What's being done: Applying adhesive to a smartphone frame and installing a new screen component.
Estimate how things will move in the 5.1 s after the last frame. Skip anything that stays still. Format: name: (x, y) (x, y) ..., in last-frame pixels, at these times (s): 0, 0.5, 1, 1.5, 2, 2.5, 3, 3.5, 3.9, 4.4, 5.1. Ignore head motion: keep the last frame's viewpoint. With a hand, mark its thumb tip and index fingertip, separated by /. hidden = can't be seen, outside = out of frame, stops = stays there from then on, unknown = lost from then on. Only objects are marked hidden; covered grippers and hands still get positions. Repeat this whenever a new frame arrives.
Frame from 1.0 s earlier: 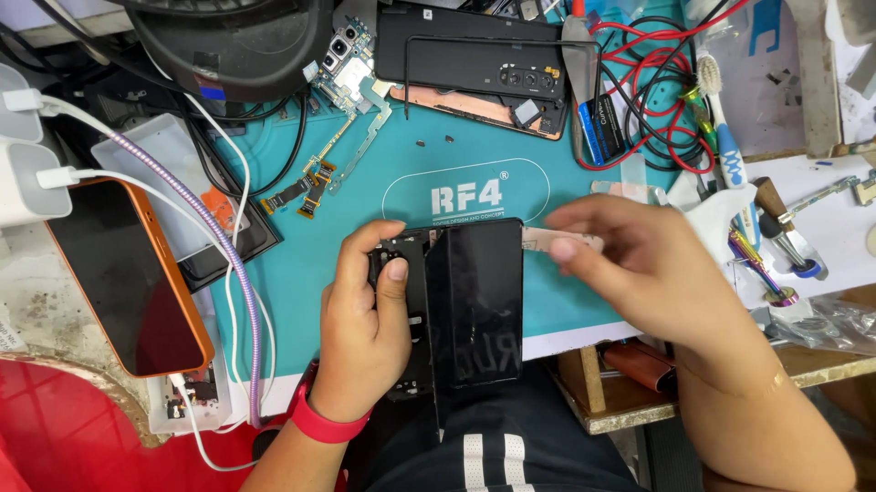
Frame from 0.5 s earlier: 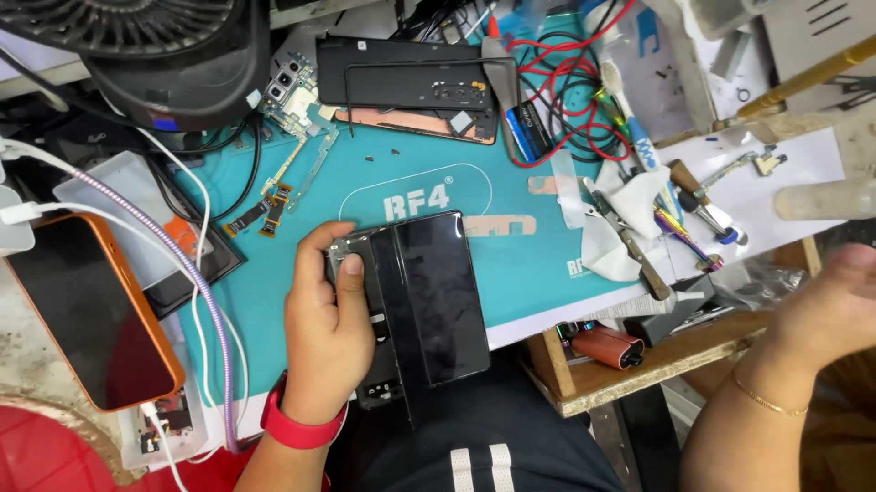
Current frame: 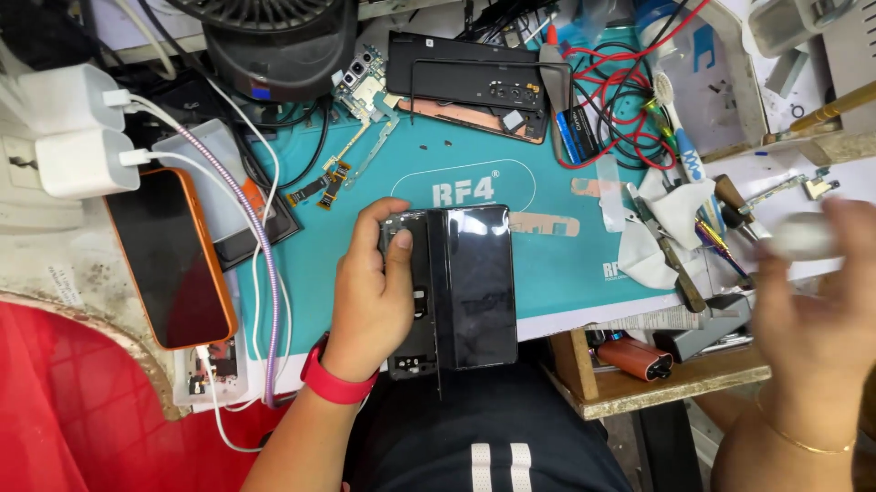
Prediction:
small translucent squeeze bottle: (803, 236) (625, 192) (843, 230) (837, 228) (837, 228) (837, 228) hidden hidden hidden hidden hidden
left hand: (401, 235)/(409, 210) (398, 237)/(409, 211) (396, 236)/(406, 212) (405, 236)/(403, 210) (407, 241)/(412, 215) (415, 240)/(417, 217) (415, 242)/(418, 219) (415, 244)/(417, 221) (416, 247)/(418, 221) (418, 249)/(422, 225) (404, 236)/(404, 214)
right hand: (778, 242)/(832, 202) (645, 180)/(605, 166) (811, 223)/(871, 214) unknown

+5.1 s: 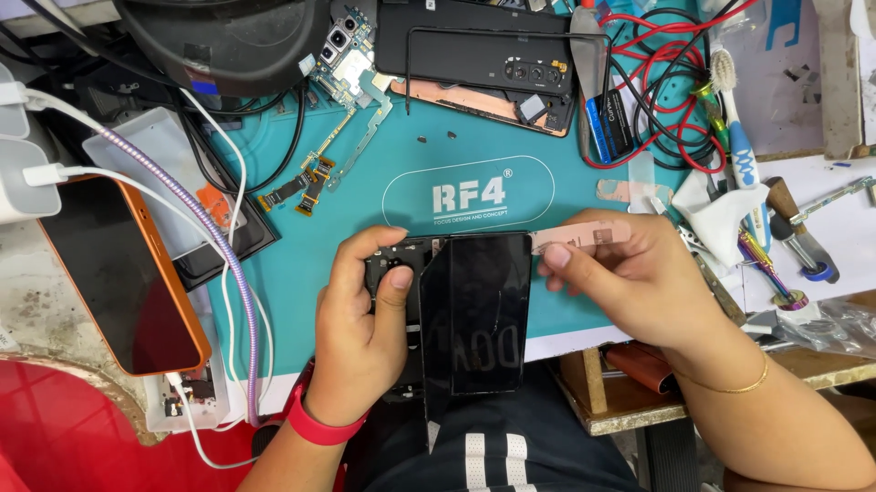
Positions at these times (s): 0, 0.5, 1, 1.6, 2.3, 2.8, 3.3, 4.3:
black foldable phone with loose screen: (450, 314) (452, 320) (453, 321) (453, 324) (454, 327) (454, 328) (456, 330) (461, 334)
thin pink plastic pry card: (580, 236) (584, 240) (583, 242) (583, 247) (581, 251) (585, 252) (582, 257) (578, 265)
left hand: (398, 269)/(398, 236) (403, 275)/(405, 242) (405, 279)/(408, 245) (407, 282)/(411, 249) (411, 285)/(415, 252) (416, 286)/(422, 254) (420, 288)/(426, 256) (429, 292)/(438, 260)
right hand: (552, 256)/(542, 256) (554, 251)/(542, 267) (552, 256)/(544, 269) (549, 259)/(552, 282) (548, 268)/(548, 286) (558, 267)/(556, 291) (552, 271)/(558, 289) (554, 281)/(555, 282)

